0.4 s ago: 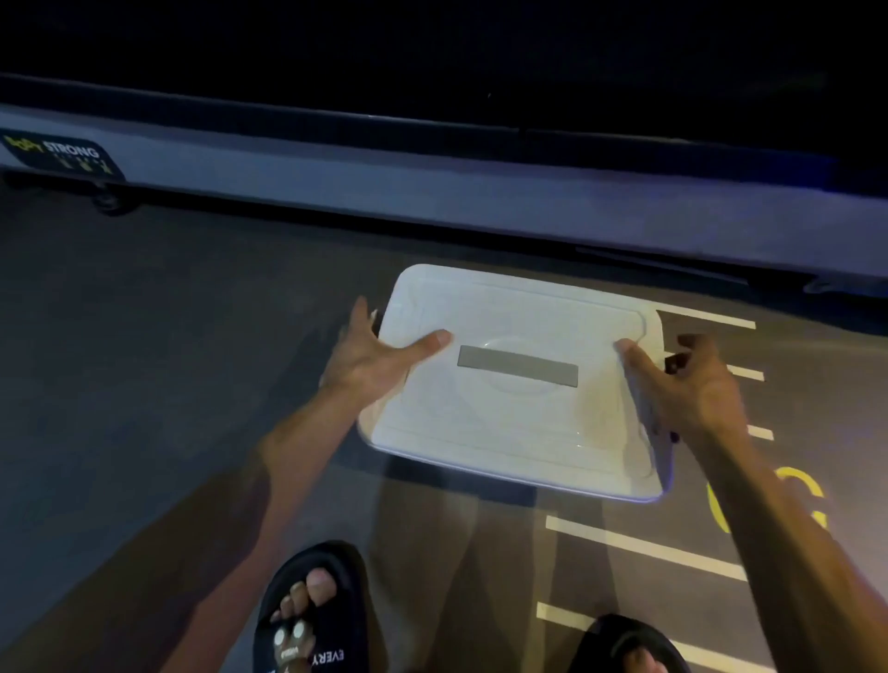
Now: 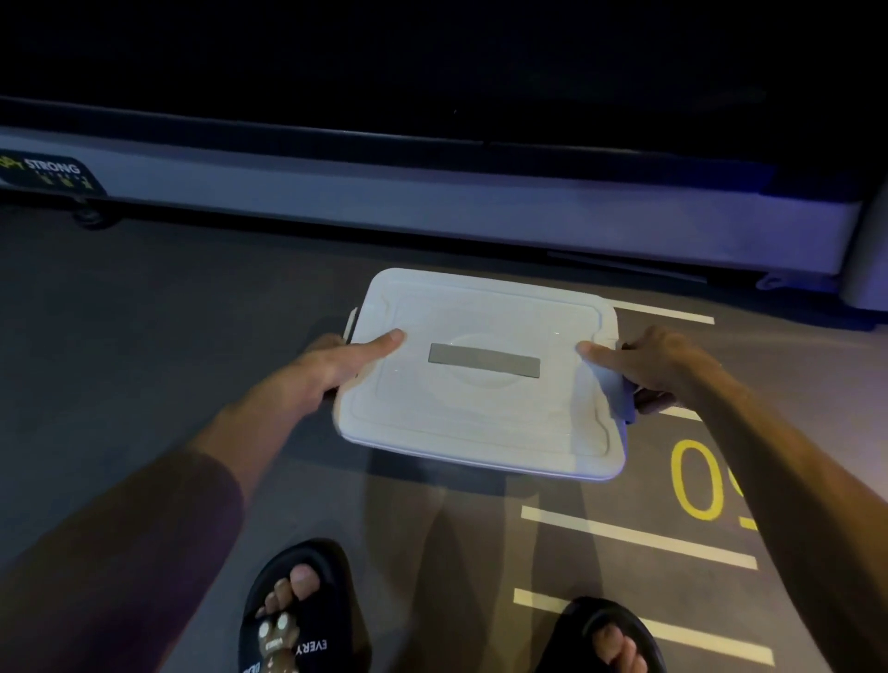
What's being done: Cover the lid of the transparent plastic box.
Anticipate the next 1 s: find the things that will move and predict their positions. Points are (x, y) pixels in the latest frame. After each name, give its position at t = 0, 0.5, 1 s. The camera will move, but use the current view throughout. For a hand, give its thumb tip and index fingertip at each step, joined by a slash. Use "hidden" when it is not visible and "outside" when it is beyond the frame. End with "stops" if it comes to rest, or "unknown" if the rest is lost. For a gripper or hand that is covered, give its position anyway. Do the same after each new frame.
left hand: (408, 340)/(385, 366) (394, 329)/(356, 339) (441, 381)/(436, 319)
right hand: (580, 340)/(618, 391) (586, 353)/(612, 370) (533, 375)/(545, 321)

